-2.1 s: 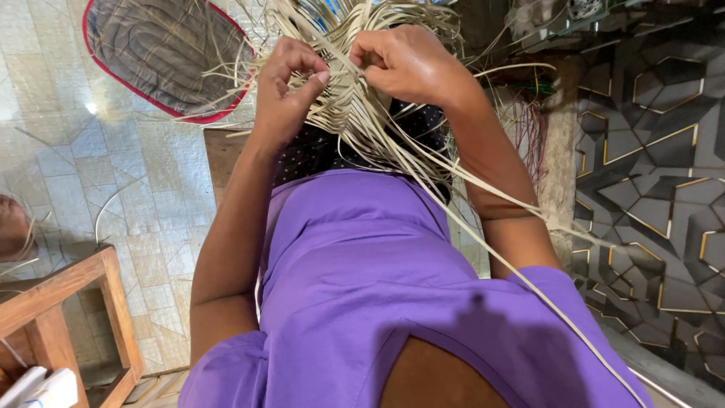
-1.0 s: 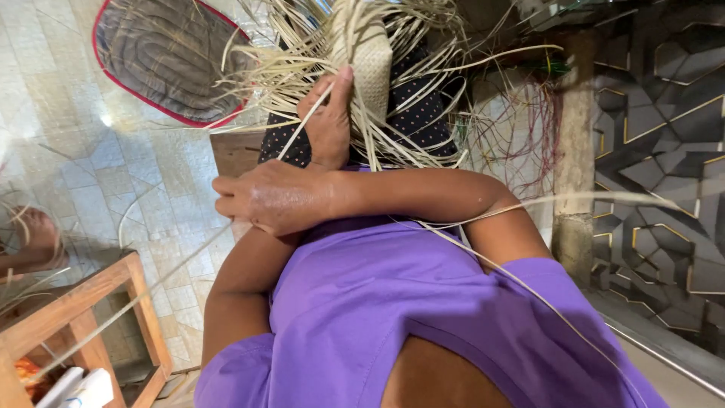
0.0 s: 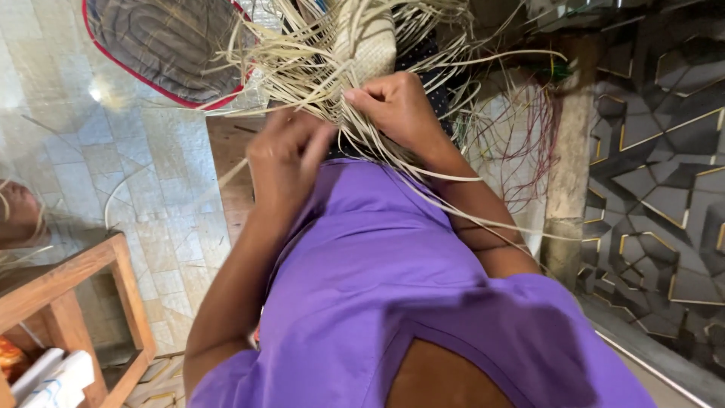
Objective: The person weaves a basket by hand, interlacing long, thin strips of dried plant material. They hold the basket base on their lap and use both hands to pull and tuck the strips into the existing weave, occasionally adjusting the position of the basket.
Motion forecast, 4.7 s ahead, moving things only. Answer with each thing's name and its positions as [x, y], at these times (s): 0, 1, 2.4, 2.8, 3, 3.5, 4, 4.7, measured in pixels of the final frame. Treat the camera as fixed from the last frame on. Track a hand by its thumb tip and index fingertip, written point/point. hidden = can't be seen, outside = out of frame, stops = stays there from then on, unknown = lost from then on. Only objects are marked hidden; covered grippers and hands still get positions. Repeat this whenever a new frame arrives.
partly woven straw basket: [358, 59] [360, 66] [347, 60] [350, 59] [354, 57] [344, 55] [345, 52] [355, 59]
left hand: [333, 124]/[325, 134] [348, 102]/[344, 106] [350, 107]/[350, 110] [356, 104]/[356, 108] [356, 103]/[357, 107] [354, 103]/[355, 115] [341, 97]/[337, 113] [354, 96]/[354, 106]
right hand: [344, 93]/[385, 117] [357, 105]/[362, 122] [343, 136]/[347, 142] [364, 126]/[373, 124] [368, 125]/[380, 123] [314, 86]/[315, 92] [344, 84]/[369, 99] [368, 120]/[371, 126]

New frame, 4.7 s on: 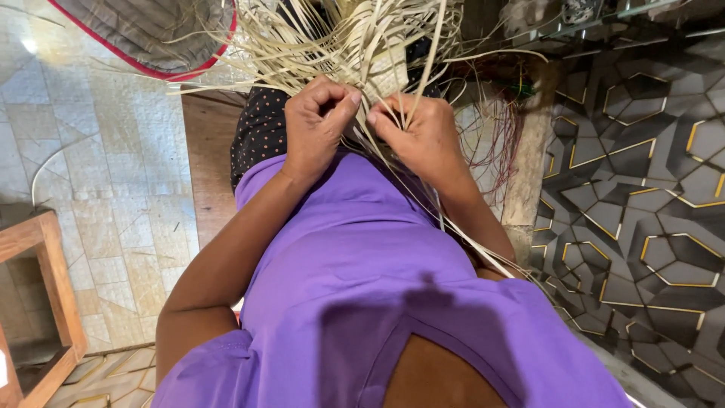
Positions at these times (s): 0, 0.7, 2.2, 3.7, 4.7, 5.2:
partly woven straw basket: [365, 57] [364, 52] [366, 63] [358, 65] [365, 60] [415, 34]
left hand: [358, 94]/[356, 103] [355, 98]/[346, 115] [362, 81]/[354, 102] outside [382, 114]/[360, 121] [426, 73]/[416, 62]
right hand: [372, 120]/[373, 126] [344, 63]/[374, 79] [475, 161]/[443, 132] [358, 133]/[399, 143] [394, 62]/[386, 29] [500, 49]/[491, 32]

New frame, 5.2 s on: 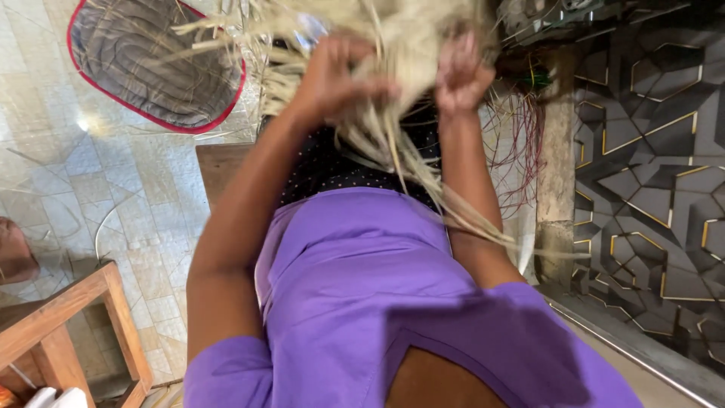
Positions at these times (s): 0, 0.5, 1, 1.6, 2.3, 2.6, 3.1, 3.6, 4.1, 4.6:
partly woven straw basket: [391, 54] [356, 71] [354, 68] [363, 66] [365, 72] [393, 61] [374, 53] [361, 35] [365, 27] [363, 24]
left hand: [400, 92]/[388, 83] [355, 65]/[346, 83] [369, 89]/[331, 109] [245, 112]/[253, 123] outside outside [175, 76]/[172, 74] [353, 61]/[339, 58] [385, 69]/[375, 66] [366, 61]/[359, 70]
right hand: [484, 49]/[472, 35] [380, 181]/[387, 121] [488, 185]/[496, 131] [382, 124]/[392, 130] [389, 157]/[411, 166] [396, 154]/[405, 154] [364, 108]/[378, 114] [357, 105]/[375, 116] [362, 114]/[367, 123] [379, 72]/[378, 68]

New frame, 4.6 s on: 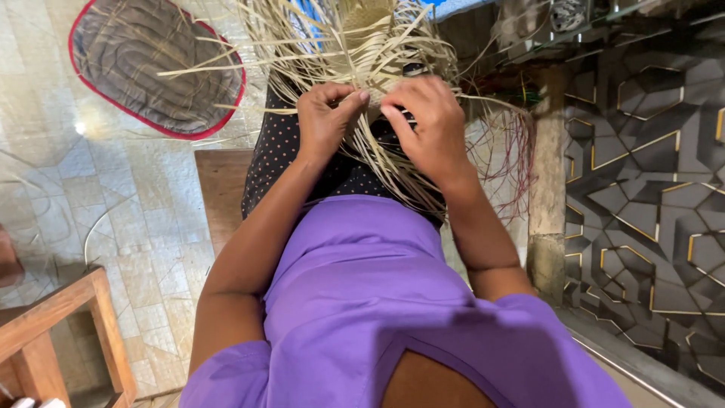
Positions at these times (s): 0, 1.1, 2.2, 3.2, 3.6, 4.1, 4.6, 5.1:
partly woven straw basket: [368, 62] [373, 63] [375, 77] [365, 66] [362, 64] stops
left hand: [370, 94]/[362, 102] [372, 99]/[366, 98] [387, 97]/[384, 108] [353, 81]/[349, 93] [360, 92]/[357, 103] [355, 95]/[359, 102] [345, 99]/[340, 117] [354, 107]/[354, 107]
right hand: [383, 107]/[382, 104] [375, 95]/[386, 93] [243, 231]/[253, 234] [379, 116]/[385, 141] [363, 106]/[378, 132] [363, 107]/[367, 125] [347, 85]/[349, 87] [360, 119]/[366, 136]

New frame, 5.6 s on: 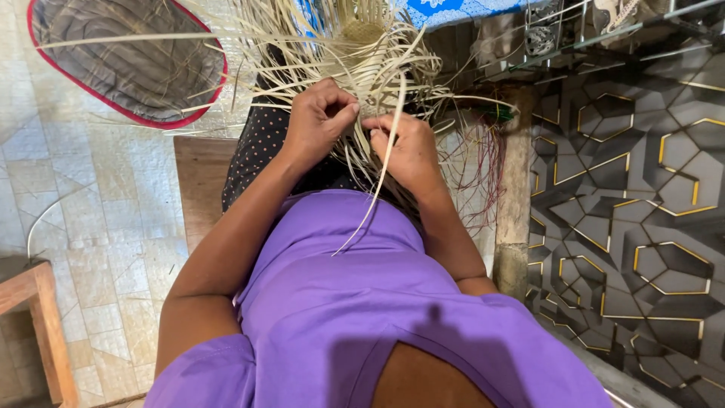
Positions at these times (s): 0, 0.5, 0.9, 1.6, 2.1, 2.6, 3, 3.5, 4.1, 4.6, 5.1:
left hand: [358, 107]/[356, 108] [358, 110]/[359, 113] [350, 104]/[353, 110] [358, 108]/[358, 112] [364, 109]/[362, 111] [363, 108]/[362, 114] [364, 112]/[363, 121] [360, 106]/[361, 111] [360, 106]/[356, 114] [363, 103]/[361, 113] [362, 98]/[355, 120]
right hand: [375, 133]/[365, 126] [368, 116]/[368, 123] [365, 71]/[365, 71] [365, 140]/[374, 146] [387, 131]/[380, 129] [372, 129]/[371, 130] [376, 90]/[373, 100] [383, 97]/[380, 93] [360, 78]/[364, 74] [459, 167]/[431, 148] [470, 100]/[388, 121]

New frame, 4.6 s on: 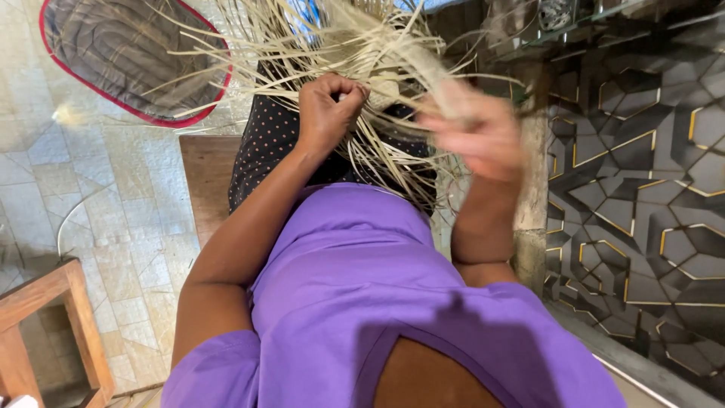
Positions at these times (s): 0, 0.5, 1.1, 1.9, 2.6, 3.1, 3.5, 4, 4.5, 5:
partly woven straw basket: [365, 62] [364, 61] [364, 55] [362, 54] [365, 54] [365, 55] [364, 55] [368, 69] [390, 81] [380, 74]
left hand: [364, 90]/[363, 101] [363, 84]/[356, 108] [363, 88]/[362, 82] [373, 84]/[366, 87] [364, 80]/[353, 79] [371, 87]/[365, 82] [368, 87]/[367, 86] [332, 91]/[331, 93] [376, 113]/[369, 108] [362, 103]/[355, 118]
right hand: [464, 151]/[433, 132] [474, 80]/[388, 107] [376, 105]/[370, 78] outside [407, 171]/[407, 173] [381, 96]/[371, 74] [374, 94]/[390, 95] [286, 127]/[288, 127] [234, 220]/[245, 224] [252, 229]/[260, 231]

